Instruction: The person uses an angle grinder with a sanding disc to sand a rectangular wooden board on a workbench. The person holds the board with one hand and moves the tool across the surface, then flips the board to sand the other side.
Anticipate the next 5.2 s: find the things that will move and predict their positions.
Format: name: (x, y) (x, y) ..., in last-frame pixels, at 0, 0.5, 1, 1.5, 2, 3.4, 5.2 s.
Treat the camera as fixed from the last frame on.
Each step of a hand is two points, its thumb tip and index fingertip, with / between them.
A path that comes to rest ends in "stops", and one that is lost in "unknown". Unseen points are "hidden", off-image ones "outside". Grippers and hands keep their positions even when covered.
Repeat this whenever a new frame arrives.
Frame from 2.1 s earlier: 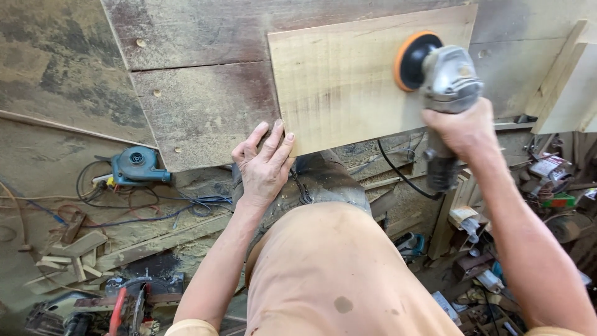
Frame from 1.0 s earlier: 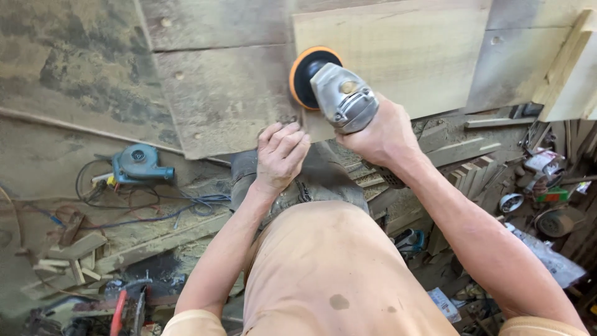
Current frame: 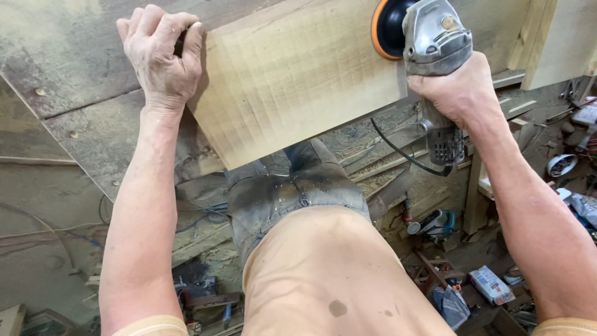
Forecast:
angle grinder with orange sanding disc: (437, 51) (412, 70) (364, 97) (298, 129) (251, 159) (417, 86) (298, 169)
light rectangular wooden board: (300, 73) (285, 70) (273, 86) (272, 86) (267, 97) (306, 74) (281, 99)
left hand: (202, 20)/(195, 26) (197, 20)/(193, 26) (192, 26)/(190, 30) (189, 52)/(167, 49) (177, 57)/(158, 49) (218, 21)/(185, 41) (211, 22)/(200, 18)
right hand: (412, 85)/(419, 77) (389, 100)/(397, 98) (343, 124)/(352, 117) (280, 163)/(300, 138) (236, 187)/(261, 163) (389, 111)/(399, 97) (279, 191)/(302, 173)

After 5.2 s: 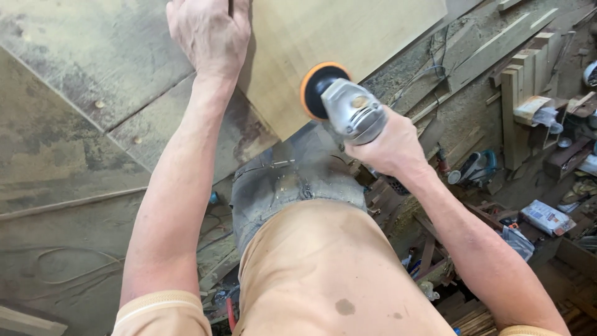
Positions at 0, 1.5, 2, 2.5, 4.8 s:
angle grinder with orange sanding disc: (358, 116) (429, 52) (334, 112) (311, 127) (363, 106)
right hand: (346, 142)/(362, 121) (409, 83)/(419, 64) (322, 141)/(344, 118) (310, 155)/(336, 129) (349, 136)/(363, 113)

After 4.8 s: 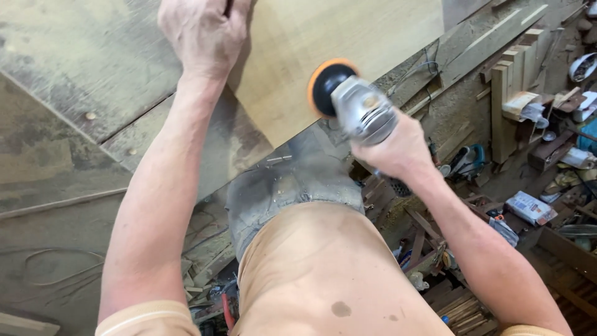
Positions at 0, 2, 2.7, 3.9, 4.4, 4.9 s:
angle grinder with orange sanding disc: (368, 116) (393, 54) (290, 121) outside (296, 54) (307, 13)
light rectangular wooden board: hidden (321, 48) (330, 47) (330, 34) (335, 17) (331, 31)
right hand: (353, 146)/(367, 122) (371, 93)/(382, 72) (290, 154)/(310, 117) (403, 28)/(413, 12) (289, 102)/(302, 74) (307, 74)/(310, 48)

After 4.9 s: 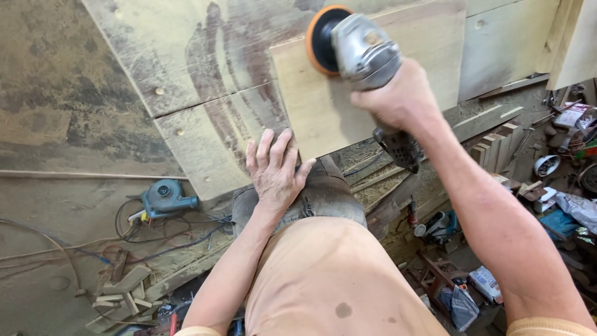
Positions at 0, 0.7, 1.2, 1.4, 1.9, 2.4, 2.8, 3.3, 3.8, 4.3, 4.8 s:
angle grinder with orange sanding disc: (369, 60) (534, 106) (546, 228) (515, 218) (568, 208) (581, 204) (561, 195) (571, 160) (304, 125) (221, 73) (232, 29)
light rectangular wooden board: (373, 79) (369, 73) (369, 73) (369, 73) (363, 100) (400, 78) (356, 61) (370, 67) (370, 67) (358, 68) (345, 61)
left hand: (314, 161)/(294, 141) (353, 186)/(332, 162) (440, 253)/(467, 253) (387, 152)/(406, 109) (369, 180)/(386, 127) (382, 90)/(377, 70) (361, 101)/(348, 39) (461, 207)/(462, 149) (308, 187)/(288, 174) (247, 133)/(204, 109) (247, 102)/(188, 67)
right hand: (358, 105)/(362, 86) (510, 115)/(514, 113) (512, 205)/(491, 189) (503, 210)/(488, 197) (543, 202)/(536, 188) (560, 194)/(546, 185) (539, 195)/(526, 181) (544, 161)/(529, 140) (381, 150)/(394, 129) (377, 112)/(394, 81) (393, 99)/(430, 57)

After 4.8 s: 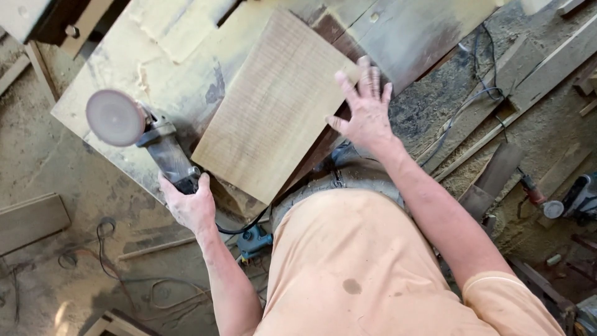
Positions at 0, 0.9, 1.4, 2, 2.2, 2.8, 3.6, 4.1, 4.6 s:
angle grinder with orange sanding disc: (160, 145) (166, 142) (166, 142) (166, 142) (166, 142) (178, 152) (479, 134) (408, 157) (282, 204)
light rectangular wooden board: (275, 107) (283, 111) (314, 107) (319, 104) (305, 86) (305, 99) (305, 99) (305, 99) (323, 93)
left hand: (204, 176)/(158, 172) (266, 175)/(240, 158) (270, 173)/(247, 156) (292, 182)/(288, 173) (301, 175)/(294, 171) (227, 191)/(206, 183) (408, 175)/(389, 142) (366, 201)/(360, 181) (232, 104)/(226, 107)
right hand: (325, 119)/(339, 70) (358, 125)/(365, 114) (418, 84)/(420, 81) (419, 86)/(424, 78) (414, 83)/(417, 71) (301, 163)/(293, 144) (480, 127)/(478, 112) (400, 152)/(403, 152) (296, 222)/(311, 198)

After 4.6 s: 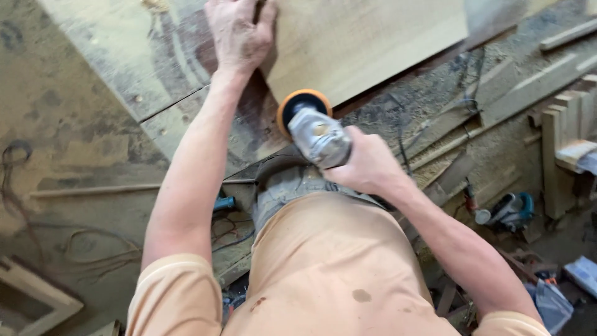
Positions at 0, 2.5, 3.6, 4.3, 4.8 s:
angle grinder with orange sanding disc: (322, 143) (391, 175) (489, 123) (558, 86) (553, 90)
light rectangular wooden board: (364, 37) hidden (417, 47) (415, 49) (411, 53)
right hand: (323, 171)/(340, 148) (373, 177)/(357, 173) (462, 130)/(444, 126) (527, 99)/(500, 95) (522, 104)/(493, 101)

